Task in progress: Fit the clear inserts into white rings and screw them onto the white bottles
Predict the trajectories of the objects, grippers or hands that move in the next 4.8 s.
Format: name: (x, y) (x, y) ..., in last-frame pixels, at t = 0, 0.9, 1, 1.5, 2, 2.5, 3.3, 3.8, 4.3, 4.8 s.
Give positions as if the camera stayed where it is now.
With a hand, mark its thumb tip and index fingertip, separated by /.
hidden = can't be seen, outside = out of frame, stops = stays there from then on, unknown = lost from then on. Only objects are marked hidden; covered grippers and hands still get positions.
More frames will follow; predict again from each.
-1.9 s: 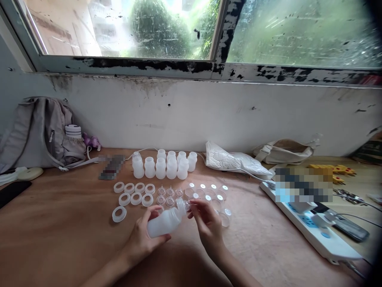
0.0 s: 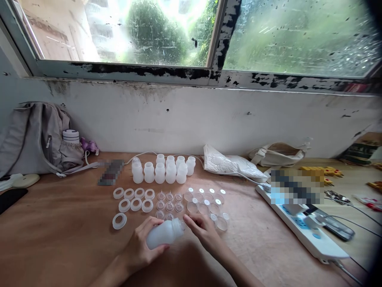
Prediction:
white plastic bottle: (161, 235) (168, 263) (169, 265) (175, 220) (158, 204) (154, 195) (159, 197) (160, 204) (157, 190) (149, 149)
white ring with clear nipple fitted: (178, 228) (184, 235) (185, 235) (193, 208) (172, 202) (167, 193) (178, 195) (180, 202) (173, 187) (156, 145)
clear bottle cap: (192, 206) (192, 206) (192, 206) (192, 206) (192, 205) (187, 189) (185, 195) (190, 203) (179, 187) (160, 144)
left hand: (166, 244)/(166, 225) (170, 260)/(183, 257) (169, 257)/(184, 261) (182, 237)/(186, 213) (156, 212)/(159, 201) (152, 202)/(156, 191) (158, 204)/(167, 188) (158, 212)/(170, 194) (161, 201)/(164, 175) (125, 188)/(124, 183)
right hand: (185, 216)/(194, 233) (183, 247)/(170, 227) (182, 241)/(169, 226) (185, 211)/(176, 203) (196, 204)/(190, 198) (192, 187)/(188, 184) (188, 195)/(185, 195) (191, 205)/(191, 204) (183, 185)/(178, 181) (157, 145)/(158, 138)

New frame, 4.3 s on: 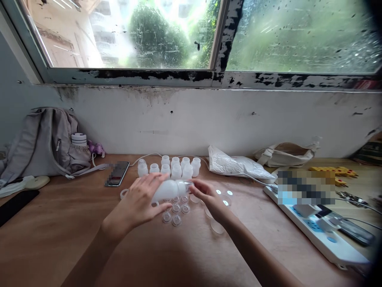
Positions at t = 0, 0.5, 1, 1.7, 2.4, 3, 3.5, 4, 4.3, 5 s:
white plastic bottle: (165, 191) (154, 151) (153, 162) (153, 162) (156, 160) stops
white ring with clear nipple fitted: (181, 188) (162, 147) (154, 155) stops
clear bottle cap: (187, 188) (166, 145) (155, 151) stops
white screw ring: (153, 207) (153, 207) (153, 207) (154, 207) (158, 205) (163, 195) (174, 194) (175, 192) (177, 192) (181, 194)
clear nipple insert: (176, 220) (176, 220) (176, 220) (176, 220) (177, 220) (181, 197) (179, 204) (182, 196) (181, 193) (182, 197)
left hand: (169, 202)/(171, 176) (133, 189)/(131, 184) (144, 200)/(143, 191) (151, 214)/(152, 204) (157, 210)/(156, 211) (168, 201)/(170, 189) (174, 196)/(172, 199) (177, 198)/(173, 184) (179, 200)/(180, 187) (181, 199)/(181, 191)
right hand: (190, 186)/(184, 183) (162, 147)/(163, 140) (154, 155)/(154, 150) (155, 156)/(156, 148) (180, 224)/(176, 216) (180, 201)/(178, 194) (177, 210)/(175, 205) (179, 202)/(183, 192) (181, 198)/(184, 189) (183, 192)/(188, 193)

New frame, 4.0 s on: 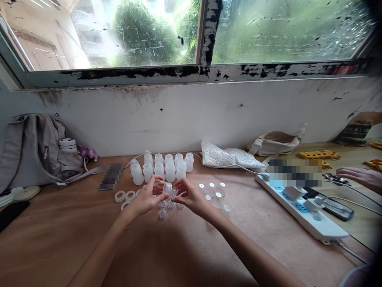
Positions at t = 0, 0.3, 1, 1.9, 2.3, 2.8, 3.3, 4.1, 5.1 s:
white screw ring: (168, 189) (170, 189) (174, 191) (169, 197) stops
left hand: (169, 195)/(165, 182) (171, 197)/(172, 184) (173, 195)/(173, 188) (168, 198)/(171, 196) (170, 191)/(172, 193) (171, 192)/(170, 197) (171, 195)/(169, 199) (170, 198)/(171, 195) (170, 197)/(172, 194)
right hand: (172, 199)/(176, 189) (172, 195)/(175, 186) (175, 188)/(180, 189) (173, 199)/(172, 195) (174, 193)/(171, 192) (173, 192)/(173, 196) (174, 196)/(171, 197) stops

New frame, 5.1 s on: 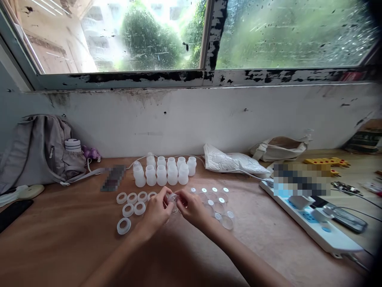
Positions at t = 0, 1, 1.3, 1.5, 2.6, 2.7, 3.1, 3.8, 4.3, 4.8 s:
white plastic bottle: (151, 176) (151, 176) (151, 176) (151, 176) (151, 178) (151, 180) (171, 194) (170, 207) (172, 196) (166, 196)
white screw ring: (172, 199) (168, 197) (170, 201) (172, 201) (176, 195) (176, 195) (181, 180) (181, 179) (182, 187) (176, 190)
clear nipple insert: (173, 199) (173, 197) (174, 197) (176, 197) (182, 194) (182, 193) (186, 180) (187, 178) (187, 183) (181, 188)
left hand: (172, 201)/(174, 198) (168, 195)/(174, 191) (171, 192)/(173, 194) (172, 192)/(173, 193) (153, 176)/(152, 176) (152, 176)/(152, 178) (166, 180)/(167, 181) (183, 197)/(177, 186) (184, 203)/(178, 187) (176, 206)/(170, 192)
right hand: (178, 201)/(173, 199) (176, 195)/(176, 195) (178, 195)/(177, 197) (180, 194)/(179, 197) (185, 190)/(186, 194) (185, 189)/(186, 193) (192, 177)/(191, 181) (192, 176)/(191, 180) (192, 176)/(191, 180) (185, 185)/(185, 186)

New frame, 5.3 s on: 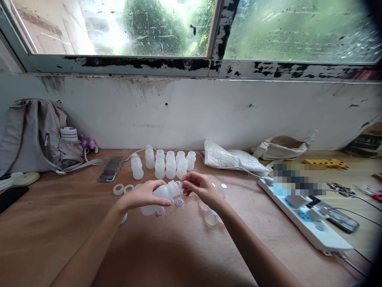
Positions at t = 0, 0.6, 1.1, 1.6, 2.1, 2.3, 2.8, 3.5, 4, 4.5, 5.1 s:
white plastic bottle: (156, 199) (157, 201) (167, 197) (172, 195) (179, 222) (180, 213) (169, 190) (160, 185) (164, 187) (171, 202) (171, 216)
white screw ring: (173, 189) (174, 195) (178, 194) (180, 189) (190, 195) (189, 192) (175, 184) (166, 180) (175, 180) (185, 201) (184, 216)
clear nipple insert: (178, 186) (180, 193) (181, 193) (185, 185) (192, 190) (192, 189) (180, 180) (171, 176) (181, 176) (192, 202) (194, 219)
clear bottle cap: (190, 191) (190, 191) (190, 191) (190, 191) (190, 191) (190, 191) (190, 191) (183, 170) (185, 174) (196, 202) (198, 219)
left hand: (172, 203)/(171, 193) (172, 208)/(171, 199) (177, 208)/(172, 196) (183, 203)/(179, 193) (191, 215)/(191, 218) (196, 213)/(191, 209) (179, 196)/(170, 187) (167, 190)/(160, 184) (172, 193)/(165, 182) (169, 208)/(173, 195) (171, 217)/(171, 209)
right hand: (183, 181)/(182, 183) (180, 183)/(190, 194) (178, 188)/(177, 191) (180, 185)/(179, 179) (178, 193)/(181, 196) (178, 190)/(180, 191) (186, 176)/(183, 173) (192, 171)/(189, 164) (191, 177)/(185, 168) (191, 174)/(184, 190) (184, 187)/(185, 205)

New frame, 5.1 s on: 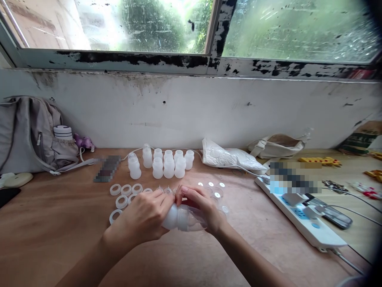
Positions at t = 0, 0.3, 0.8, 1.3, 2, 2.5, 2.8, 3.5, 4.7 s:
white plastic bottle: (169, 217) (168, 220) (168, 196) (167, 196) (147, 167) stops
white screw ring: (183, 218) (182, 221) (182, 192) (174, 192) (147, 157) stops
clear nipple insert: (192, 220) (192, 224) (189, 190) (177, 191) hidden hidden hidden hidden (144, 154)
clear bottle cap: (196, 220) (196, 224) (191, 190) (178, 191) (147, 152) stops
white screw ring: (115, 217) (115, 217) (115, 217) (115, 217) (115, 217) (115, 217) (115, 217) (115, 217) (167, 219)
clear nipple insert: (159, 212) (159, 212) (159, 212) (159, 212) (159, 212) (159, 212) (159, 212) (159, 212) (172, 217)
left hand: (169, 218)/(169, 210) (169, 218)/(169, 212) (183, 208)/(173, 182) (178, 202)/(178, 186) (153, 163)/(148, 154) (151, 160)/(146, 152) (150, 160)/(147, 151) (150, 166)/(152, 157) (164, 205)/(170, 206)
right hand: (182, 187)/(183, 206) (182, 188)/(181, 209) (191, 177)/(190, 187) (176, 188)/(172, 184) (187, 179)/(182, 178) (186, 178)/(182, 179) (183, 181)/(179, 181) (174, 194)/(171, 192) (172, 220)/(170, 211)

